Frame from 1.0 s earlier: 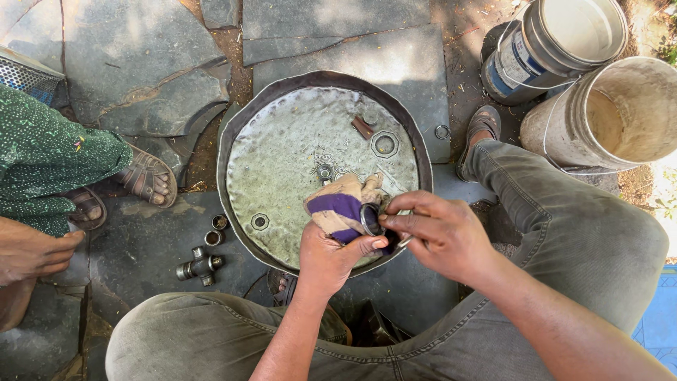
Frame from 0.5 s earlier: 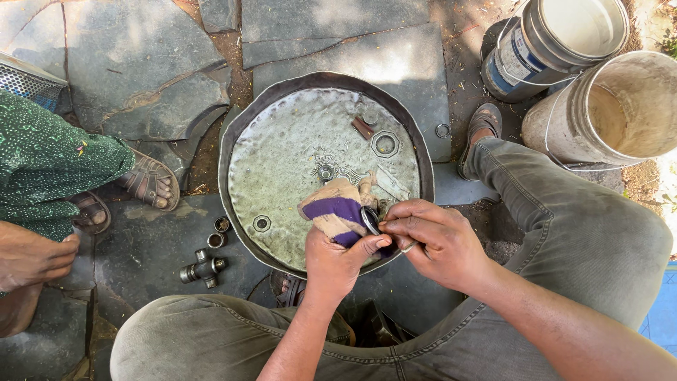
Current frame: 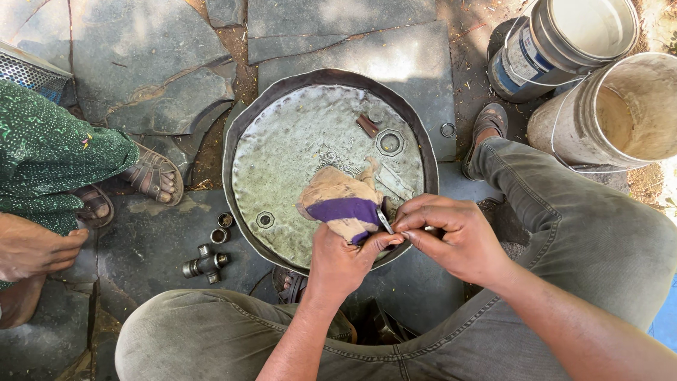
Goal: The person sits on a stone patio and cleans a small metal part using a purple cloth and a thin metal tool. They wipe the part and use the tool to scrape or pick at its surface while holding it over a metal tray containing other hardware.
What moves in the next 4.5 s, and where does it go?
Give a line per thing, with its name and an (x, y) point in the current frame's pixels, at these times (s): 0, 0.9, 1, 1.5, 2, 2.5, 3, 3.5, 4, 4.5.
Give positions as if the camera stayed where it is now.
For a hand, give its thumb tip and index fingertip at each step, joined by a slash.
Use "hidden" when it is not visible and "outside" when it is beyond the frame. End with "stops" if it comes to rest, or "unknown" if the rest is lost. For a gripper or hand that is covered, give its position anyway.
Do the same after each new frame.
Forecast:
left hand: (399, 237)/(381, 227) (388, 252)/(377, 223) (389, 254)/(376, 224) (286, 207)/(326, 186) (313, 250)/(346, 239) (329, 232)/(366, 233) (335, 216)/(373, 214) (321, 214)/(360, 209) (331, 218)/(359, 208) (332, 215)/(356, 206)
right hand: (410, 234)/(401, 227) (407, 198)/(406, 192) (418, 177)/(410, 177) (486, 193)/(463, 179) (378, 222)/(366, 228) (390, 222)/(380, 222) (491, 169)/(474, 181) (404, 262)/(390, 255) (401, 261)/(385, 252) (400, 256)/(391, 249)

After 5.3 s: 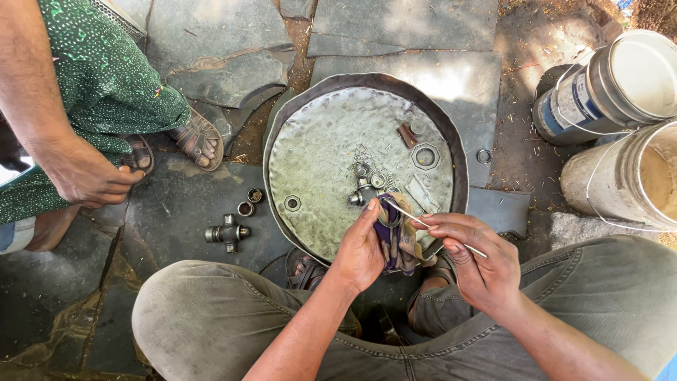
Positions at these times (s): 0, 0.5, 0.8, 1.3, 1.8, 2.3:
left hand: (371, 201)/(395, 198) (369, 199)/(396, 199) (376, 202)/(395, 204) (370, 201)/(394, 201) (368, 197)/(391, 194) (392, 221)/(392, 207)
right hand: (444, 239)/(434, 230) (469, 226)/(450, 229) (443, 242)/(438, 233) (434, 248)/(427, 235) (463, 241)/(449, 230) (533, 190)/(508, 180)

